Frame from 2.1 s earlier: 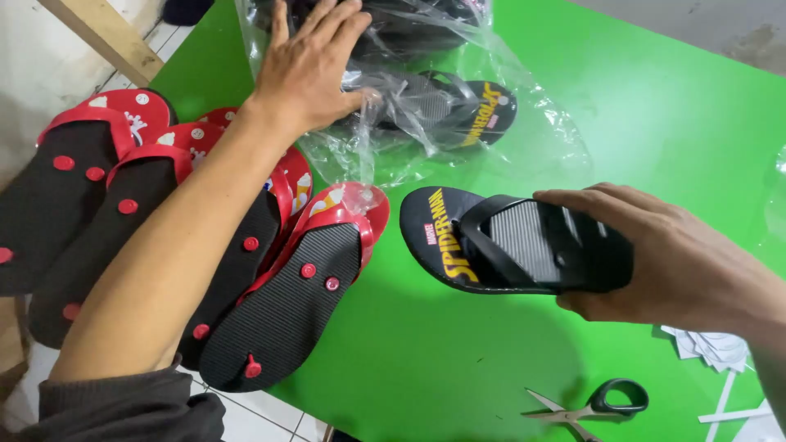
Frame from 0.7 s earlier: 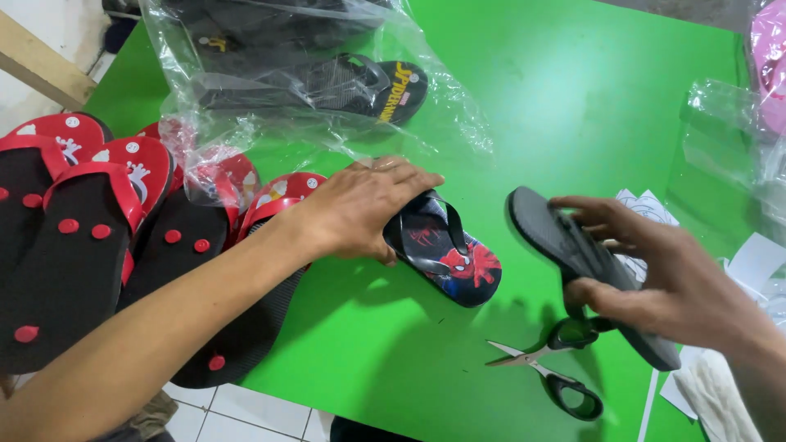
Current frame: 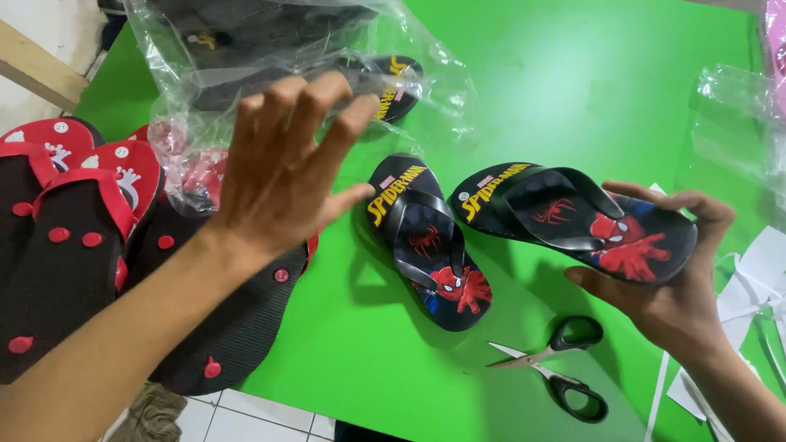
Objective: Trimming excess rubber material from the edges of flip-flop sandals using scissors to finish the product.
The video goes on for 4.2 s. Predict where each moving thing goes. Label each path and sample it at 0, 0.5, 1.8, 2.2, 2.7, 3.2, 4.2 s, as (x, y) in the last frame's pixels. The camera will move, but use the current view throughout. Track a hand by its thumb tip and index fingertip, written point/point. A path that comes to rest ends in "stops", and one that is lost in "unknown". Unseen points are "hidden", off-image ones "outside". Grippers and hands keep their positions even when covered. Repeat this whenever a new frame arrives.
black Spider-Man flip-flop: (571, 221) (516, 240) (515, 234) (517, 229) (539, 261) (535, 275) (539, 285)
black-handled scissors: (543, 361) (543, 361) (548, 360) (583, 353) (619, 293) (600, 290) (596, 332)
clear plastic bag of black flip-flops: (295, 68) (292, 53) (333, 64) stops
left hand: (373, 186)/(368, 97) (285, 89)/(325, 49) (483, 242)/(479, 163) (503, 229)/(488, 136) (517, 259)/(535, 174) (503, 260)/(501, 226) (522, 280)/(523, 267)
right hand: (582, 282)/(666, 208) (547, 328)/(542, 248) (581, 405)/(560, 337) (601, 393)/(578, 333) (589, 323)/(604, 266) (577, 317)/(591, 272) (566, 335)/(574, 292)

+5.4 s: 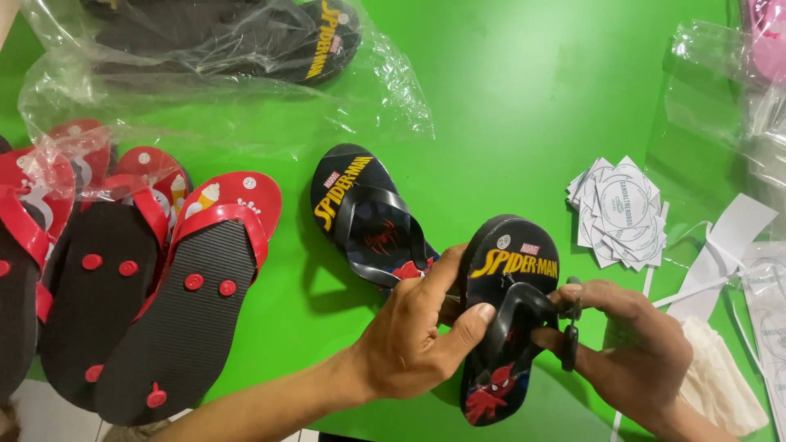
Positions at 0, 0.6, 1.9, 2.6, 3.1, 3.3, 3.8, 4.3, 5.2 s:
black Spider-Man flip-flop: (506, 317) (492, 331) (460, 338) (449, 344) (446, 347) (445, 351) (438, 354) (435, 355) (432, 361)
black-handled scissors: (571, 325) (521, 382) (549, 343) (550, 350) (546, 350) (548, 353) (546, 355) (547, 359) (541, 361)
left hand: (490, 304)/(495, 260) (502, 309)/(496, 269) (475, 315)/(465, 252) (468, 324)/(465, 268) (468, 329)/(471, 271) (469, 332)/(469, 275) (464, 337)/(469, 282) stops
right hand: (541, 339)/(577, 295) (531, 395)/(529, 351) (568, 381)/(540, 357) (573, 390)/(544, 369) (569, 391)/(539, 370) (571, 391)/(544, 372) (572, 392)/(539, 372) (569, 398)/(538, 373) (555, 405)/(528, 372)

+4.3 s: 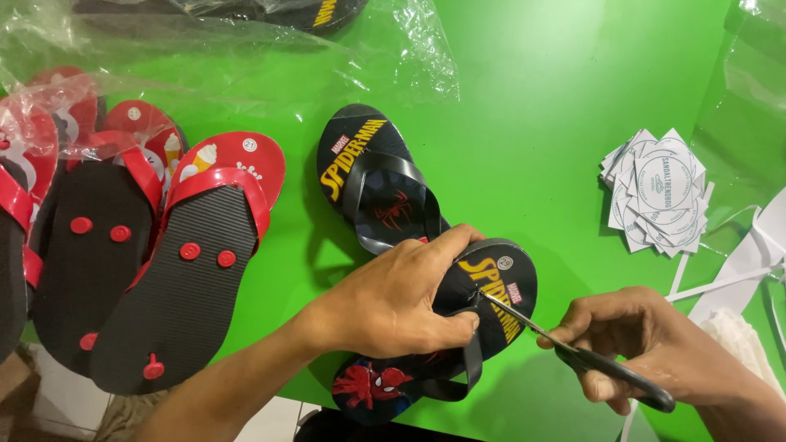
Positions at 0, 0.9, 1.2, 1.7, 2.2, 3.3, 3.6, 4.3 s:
black Spider-Man flip-flop: (445, 338) (442, 343) (439, 343) (440, 343) (437, 343) (433, 337) (440, 332) (439, 318)
black-handled scissors: (565, 346) (558, 348) (558, 344) (556, 345) (553, 345) (548, 344) (553, 345) (550, 289)
left hand: (477, 320)/(485, 262) (474, 323)/(481, 265) (469, 326)/(479, 268) (471, 324)/(480, 269) (468, 325)/(477, 274) (467, 318)/(474, 265) (472, 316)/(476, 254) (470, 295)/(462, 221)
right hand: (589, 390)/(553, 359) (571, 395)/(543, 358) (586, 387)/(548, 363) (581, 386)/(548, 365) (576, 385)/(545, 366) (564, 385)/(545, 367) (566, 388)/(548, 367) (562, 305)/(568, 272)

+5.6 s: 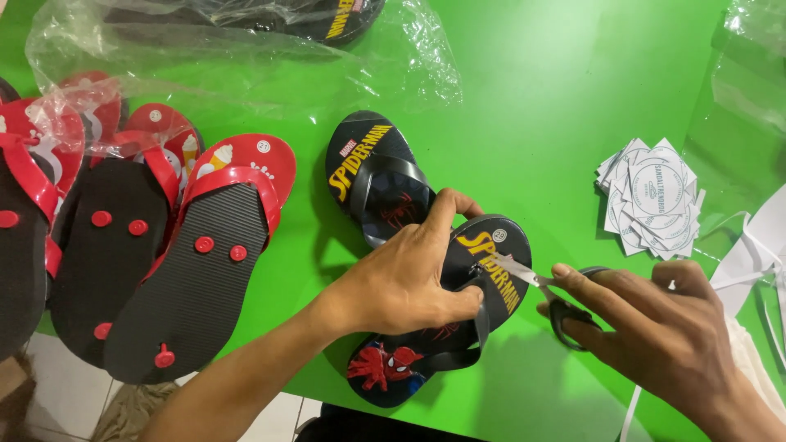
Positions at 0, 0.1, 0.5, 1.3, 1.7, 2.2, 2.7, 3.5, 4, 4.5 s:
black Spider-Man flip-flop: (445, 314) (446, 314) (495, 296) (533, 301) (511, 270) (515, 272) (523, 267) (531, 267) stops
black-handled scissors: (543, 285) (551, 295) (574, 286) (602, 275) (585, 309) (558, 305) stops
left hand: (477, 295)/(474, 224) (480, 298)/(476, 226) (493, 251)/(480, 199) (497, 255)/(471, 277) (480, 238)/(482, 220) (487, 255)/(481, 242) (491, 256)/(487, 239) (493, 258)/(487, 244) (493, 259)/(486, 247) (494, 261)/(488, 252)
right hand: (552, 303)/(561, 275) (565, 335)/(558, 286) (548, 339)/(572, 255) (589, 275)/(613, 245) (602, 356)/(590, 294) (570, 329)/(573, 299) (585, 335)/(571, 304) (582, 336)/(571, 302) (585, 343)/(568, 297) (578, 347)/(573, 302)

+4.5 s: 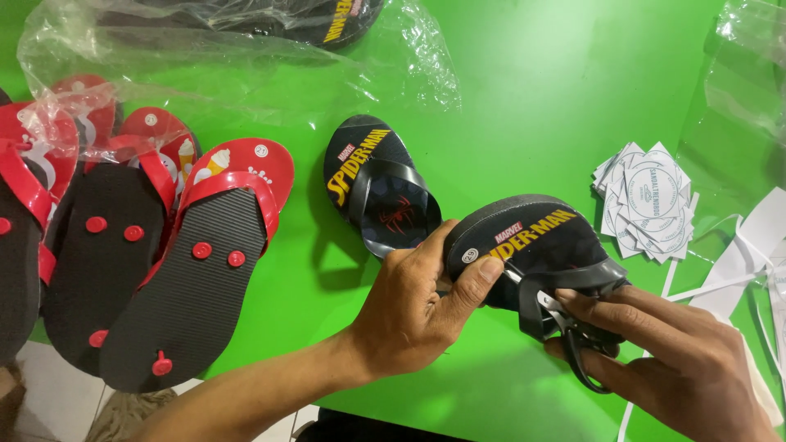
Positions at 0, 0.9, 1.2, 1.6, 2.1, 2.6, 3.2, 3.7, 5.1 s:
black Spider-Man flip-flop: (534, 268) (533, 264) (530, 263) (524, 263) (526, 263) (514, 259) (514, 274) (516, 277) (524, 280)
black-handled scissors: (558, 312) (558, 306) (560, 303) (566, 302) (573, 307) (645, 338) (577, 334) (595, 312) (507, 366)
left hand: (495, 266)/(488, 256) (491, 262)/(487, 249) (487, 259)/(483, 248) (492, 266)/(478, 240) (490, 267)/(487, 248) (474, 255)/(478, 242) (514, 297)/(472, 216) (495, 279)/(477, 219) (486, 261)/(496, 239)
right hand: (576, 350)/(572, 306) (582, 348)/(576, 308) (583, 341)/(576, 302) (592, 338)/(579, 287) (600, 343)/(591, 292) (650, 400)/(646, 314) (580, 334)/(593, 303) (604, 320)/(602, 287) (521, 361)/(511, 336)

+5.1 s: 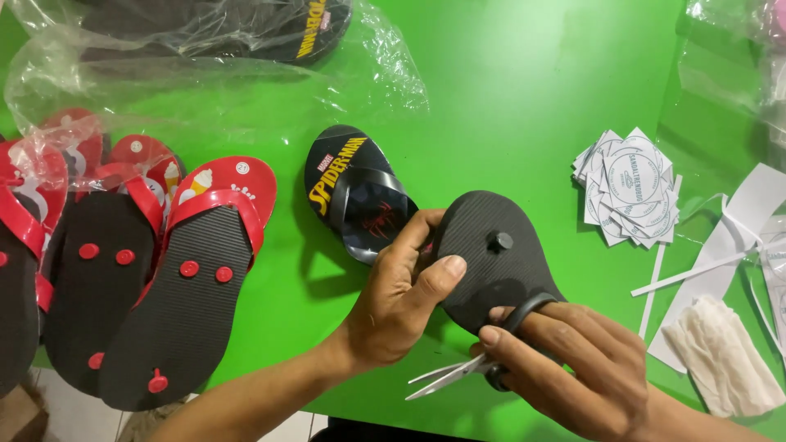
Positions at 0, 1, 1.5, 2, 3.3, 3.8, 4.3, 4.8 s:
black Spider-Man flip-flop: (497, 276) (471, 304) (467, 302) (469, 299) (453, 307) (453, 306) stops
black-handled scissors: (485, 362) (558, 321) (542, 308) (534, 306) (514, 301) (551, 300) (536, 293) (526, 308)
left hand: (457, 261)/(470, 237) (455, 260)/(456, 232) (441, 256)/(447, 227) (435, 251)/(443, 227) (478, 263)/(452, 236) (442, 257)/(442, 223) (444, 258)/(442, 214) (450, 266)/(443, 214)
right hand: (499, 357)/(488, 332) (582, 370)/(576, 297) (555, 367)/(544, 301) (545, 359)/(539, 292) (542, 339)/(528, 282) (573, 346)/(564, 282) (552, 298)/(557, 271) (550, 352)/(555, 297)

